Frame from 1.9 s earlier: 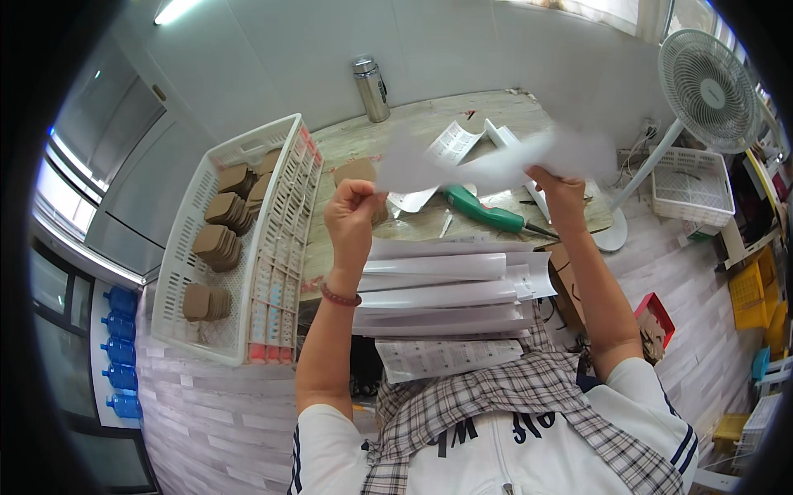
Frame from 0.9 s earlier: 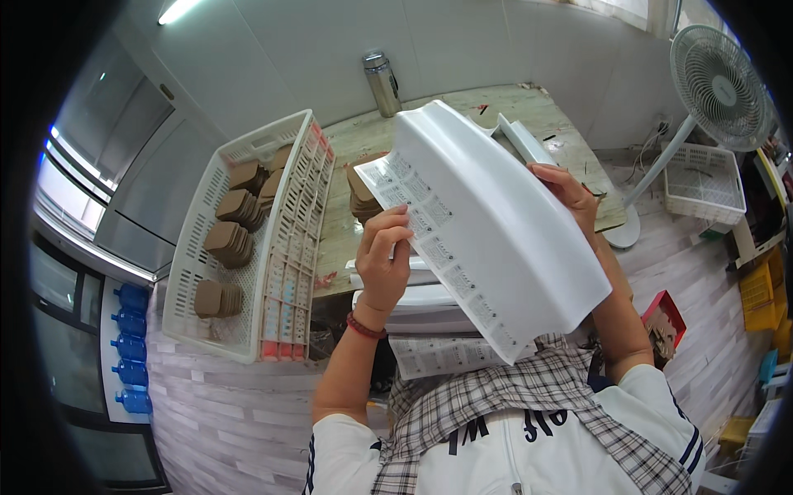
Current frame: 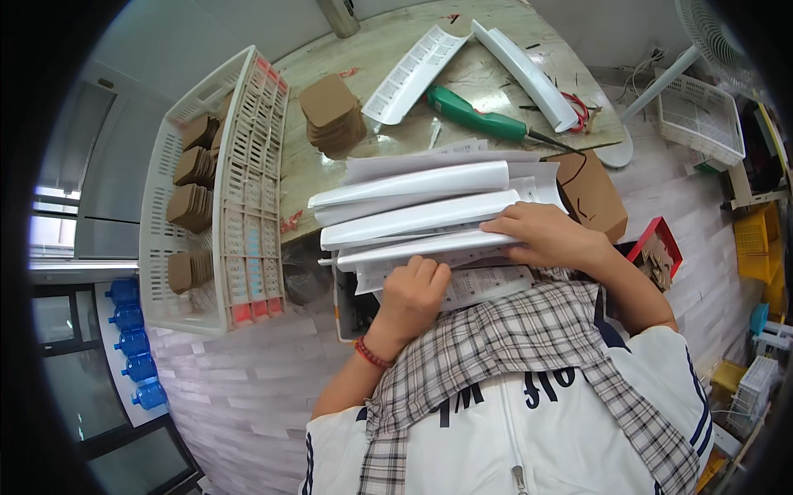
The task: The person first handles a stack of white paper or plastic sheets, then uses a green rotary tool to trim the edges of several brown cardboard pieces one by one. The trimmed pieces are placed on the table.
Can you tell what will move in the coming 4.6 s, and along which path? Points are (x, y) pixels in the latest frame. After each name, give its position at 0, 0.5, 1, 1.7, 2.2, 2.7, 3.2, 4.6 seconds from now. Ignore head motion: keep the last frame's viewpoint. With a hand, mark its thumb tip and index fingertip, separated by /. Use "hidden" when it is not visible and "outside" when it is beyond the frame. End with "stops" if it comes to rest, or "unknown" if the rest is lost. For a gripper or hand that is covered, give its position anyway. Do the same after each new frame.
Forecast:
white label backing sheet: (440, 251) (457, 245) (443, 256) hidden hidden hidden hidden hidden
stack of curled white sheets: (434, 210) (434, 210) (427, 215) (428, 227) (416, 251) (411, 223) (394, 220) (374, 148)
left hand: (441, 283)/(443, 277) (429, 253)/(434, 235) (439, 283)/(442, 262) (446, 314)/(400, 290) (453, 281)/(426, 263) (442, 245)/(408, 236) (425, 248)/(386, 223) (404, 211)/(384, 184)
right hand: (512, 253)/(491, 228) (499, 221)/(501, 205) (491, 190)/(497, 155) (470, 189)/(471, 162) (496, 282)/(472, 201) (495, 249)/(479, 194) (491, 256)/(479, 196) (417, 204)/(424, 114)

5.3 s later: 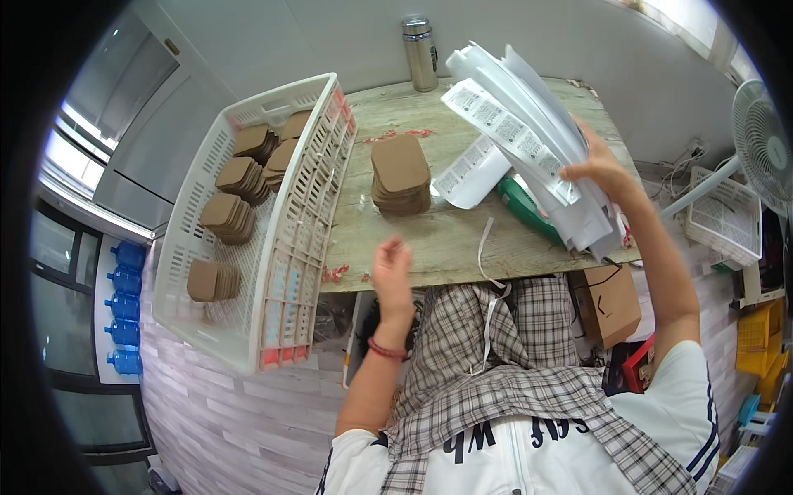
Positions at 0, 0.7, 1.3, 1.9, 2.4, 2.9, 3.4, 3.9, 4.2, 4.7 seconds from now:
stack of curled white sheets: (533, 142) (443, 109) (431, 106) (417, 102) stops
long narrow folded white sheet: (586, 176) (586, 176) (586, 176) (586, 176) (586, 176) (586, 176) (586, 176) (586, 176) (582, 173) (569, 107)
stack of brown cardboard pieces: (400, 173) (405, 173) (369, 208) (366, 212) hidden hidden hidden hidden (367, 206) (367, 206)
left hand: (405, 246)/(398, 236) (404, 173)/(393, 169) (365, 214)/(357, 196) (354, 218)/(345, 205) (393, 203)/(393, 186) unknown
right hand: (567, 175)/(564, 118) (492, 127)/(470, 86) (475, 122)/(472, 92) (494, 97)/(511, 74) (586, 251)/(604, 231) (540, 317)/(560, 300) (545, 318)/(567, 303) (553, 308)/(568, 296) (602, 228)/(630, 213) (594, 163)/(598, 145)

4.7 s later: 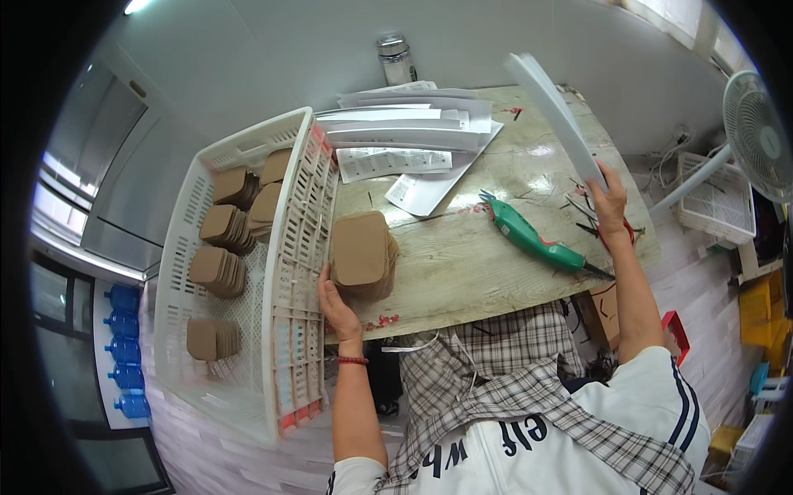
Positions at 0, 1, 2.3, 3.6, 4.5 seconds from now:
small curved label sheet: (436, 183) (427, 152) (428, 189) stops
long narrow folded white sheet: (560, 120) (397, 95) hidden hidden hidden
green electric cutter: (530, 239) (530, 239) (523, 218) (573, 269) (555, 323)
brown rounded cardboard piece: hidden hidden (471, 208) (442, 237) (453, 261)
left hand: (324, 281)/(327, 264) (328, 283)/(328, 265) (463, 213)/(448, 193) (445, 254)/(433, 244) (461, 276)/(451, 258)
right hand: (589, 179)/(593, 159) (442, 154)/(443, 150) (540, 245)/(553, 224) (573, 284)/(573, 282) (564, 344)/(557, 330)

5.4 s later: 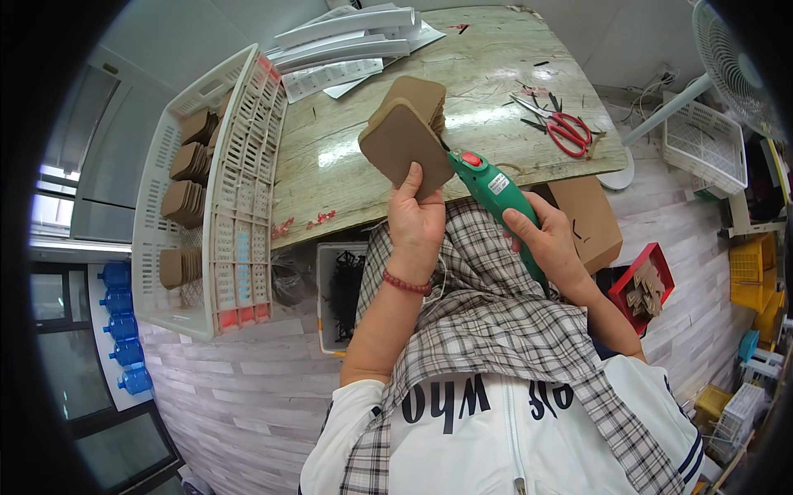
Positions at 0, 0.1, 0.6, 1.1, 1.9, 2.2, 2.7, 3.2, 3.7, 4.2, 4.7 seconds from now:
green electric cutter: (502, 200) (502, 202) (503, 196) (512, 188) (496, 216) (488, 209) (492, 218) (484, 231) (476, 234) (460, 217) (505, 211)
brown rounded cardboard piece: (406, 150) (403, 149) (418, 155) (427, 171) (398, 207) (403, 219) (377, 220) (374, 223) (386, 236) (392, 239) (340, 171)
left hand: (412, 164)/(405, 149) (410, 163)/(403, 149) (425, 171)/(420, 155) (430, 189)/(426, 175) (396, 222)/(397, 198) (404, 233)/(406, 208) (377, 222)/(371, 211) (374, 218)/(372, 210) (394, 229)/(393, 219) (397, 227)/(398, 218) (364, 135)/(345, 121)
right hand: (505, 214)/(502, 207) (506, 216)/(503, 208) (507, 210)/(503, 204) (517, 200)/(511, 197) (501, 231)/(498, 218) (493, 225)/(490, 219) (499, 230)/(494, 226) (493, 243)/(490, 238) (485, 247)/(483, 242) (467, 229)/(464, 223) (506, 220)/(505, 217)

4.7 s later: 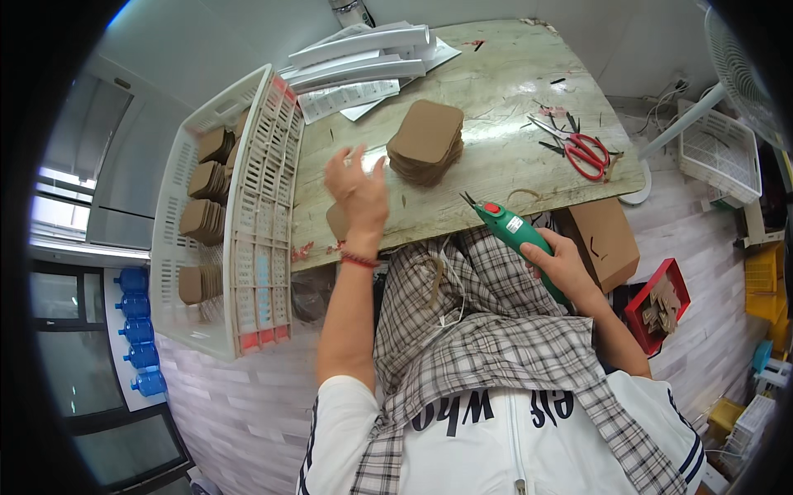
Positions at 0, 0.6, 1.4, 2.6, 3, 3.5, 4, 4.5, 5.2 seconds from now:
green electric cutter: (523, 239) (533, 229) (524, 217) (547, 204) (547, 226) (532, 236) (531, 247) (527, 256) (504, 253)
brown rounded cardboard piece: (428, 131) (425, 121) (409, 146) (457, 182) (445, 200) (455, 233) (441, 251) (428, 249) (447, 273)
left hand: (383, 161)/(362, 147) (422, 140)/(402, 138) (413, 156)/(408, 144) (459, 197)/(450, 180) (435, 213)/(432, 187) (444, 243)/(447, 221) (424, 249)/(427, 234) (414, 233)/(415, 223) (441, 257)/(442, 247)
right hand: (524, 249)/(522, 245) (535, 239)/(531, 236) (527, 233)/(523, 227) (555, 217)/(547, 216) (554, 240)/(548, 232) (536, 250)/(532, 242) (541, 259)/(535, 256) (535, 269)/(531, 265) (511, 265)/(508, 260)

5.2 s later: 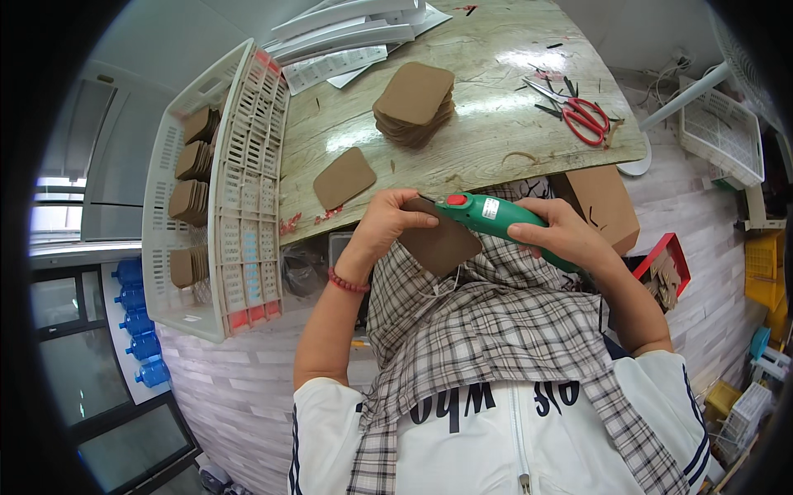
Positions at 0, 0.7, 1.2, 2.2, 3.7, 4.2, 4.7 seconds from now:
green electric cutter: (499, 218) (526, 197) (535, 193) (524, 174) (547, 191) (531, 196) (529, 207)
brown rounded cardboard piece: (437, 238) (336, 179) stops
brown rounded cardboard piece: (414, 93) (414, 93) (424, 93) (406, 100) (440, 161) (454, 191) (422, 206)
left hand: (433, 223)/(434, 212) (377, 120)/(356, 107) (415, 108)/(393, 103) (410, 114)/(395, 101) (427, 179)/(427, 147) (441, 208)/(445, 178) (409, 198)/(403, 183)
right hand: (507, 230)/(504, 226) (532, 208)/(527, 206) (538, 205)/(533, 203) (530, 190)/(524, 189) (557, 206)/(551, 198) (539, 212)/(534, 205) (540, 219)/(534, 219)

